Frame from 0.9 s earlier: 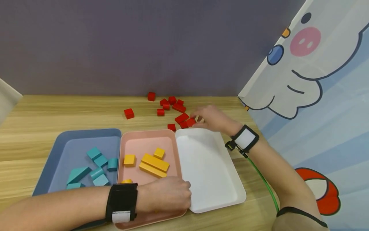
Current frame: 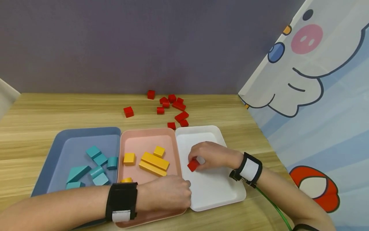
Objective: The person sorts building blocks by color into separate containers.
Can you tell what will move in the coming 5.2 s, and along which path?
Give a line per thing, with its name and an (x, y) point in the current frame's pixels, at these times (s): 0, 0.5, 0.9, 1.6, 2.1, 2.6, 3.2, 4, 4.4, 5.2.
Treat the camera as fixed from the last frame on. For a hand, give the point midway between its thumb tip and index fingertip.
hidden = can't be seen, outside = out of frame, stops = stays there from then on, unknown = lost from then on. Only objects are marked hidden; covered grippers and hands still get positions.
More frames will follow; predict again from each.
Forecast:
long red rectangular block: (182, 117) (182, 117) (182, 117) (181, 117) (185, 114) (189, 134) (190, 155) stops
right hand: (194, 167) (199, 135) (193, 118) (184, 118) (188, 116) (191, 137) (193, 157) (192, 130) (187, 121) (182, 124)

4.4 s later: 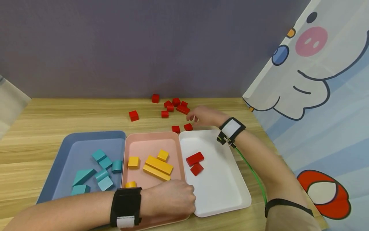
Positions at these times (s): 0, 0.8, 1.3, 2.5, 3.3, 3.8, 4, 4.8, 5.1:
small flat red block: (188, 127) (186, 127) (193, 132) (211, 166) (214, 171) stops
small flat red block: (176, 129) (176, 129) (176, 129) (176, 129) (176, 129) (175, 129) (176, 127) (202, 140) (209, 148)
right hand: (191, 124) (186, 128) (193, 136) (211, 159) (178, 129) (174, 132) (176, 131) (202, 145) (210, 153)

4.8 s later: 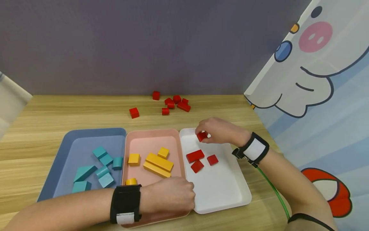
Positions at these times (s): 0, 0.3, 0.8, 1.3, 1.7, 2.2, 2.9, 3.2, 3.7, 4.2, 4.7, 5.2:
small flat red block: (202, 136) (208, 144) (211, 146) (210, 147) (205, 147) stops
small red block: (184, 101) (184, 101) (184, 101) (184, 101) (184, 101) (184, 101) (184, 102) (185, 101) (183, 107) (192, 147) stops
left hand: (189, 210) (189, 210) (189, 210) (188, 210) (183, 210) (180, 214) (184, 222) (185, 222) (182, 217) stops
right hand: (202, 141) (209, 149) (211, 151) (210, 151) (205, 147) (195, 107) (186, 102) (186, 101) (184, 110) (193, 149) (194, 152) (193, 129)

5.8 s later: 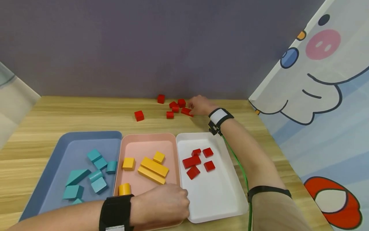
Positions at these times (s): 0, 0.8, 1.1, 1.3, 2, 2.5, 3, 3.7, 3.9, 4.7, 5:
long red rectangular block: (187, 112) (186, 112) (190, 114) (195, 121) (207, 142) stops
red cube: (182, 103) (182, 103) (182, 103) (182, 103) (182, 103) (182, 103) (182, 103) (182, 103) (181, 103) (185, 103) (191, 109)
right hand: (190, 111) (189, 115) (190, 116) (195, 124) (207, 145) (207, 145) (202, 121) (184, 105) (182, 104) (184, 104) (191, 112)

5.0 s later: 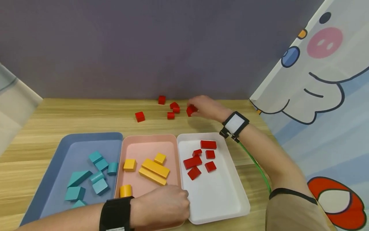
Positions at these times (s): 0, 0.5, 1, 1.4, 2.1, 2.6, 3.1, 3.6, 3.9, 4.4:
red cube: (191, 110) (211, 151) (220, 168) (219, 184) stops
red cylinder block: (176, 110) (176, 110) (176, 110) (176, 110) (176, 110) (176, 110) (177, 111) (179, 109) (183, 110) (199, 138)
right hand: (191, 113) (211, 155) (220, 173) (220, 187) (197, 135) (183, 111) (176, 112) (179, 111) (181, 113) (198, 142)

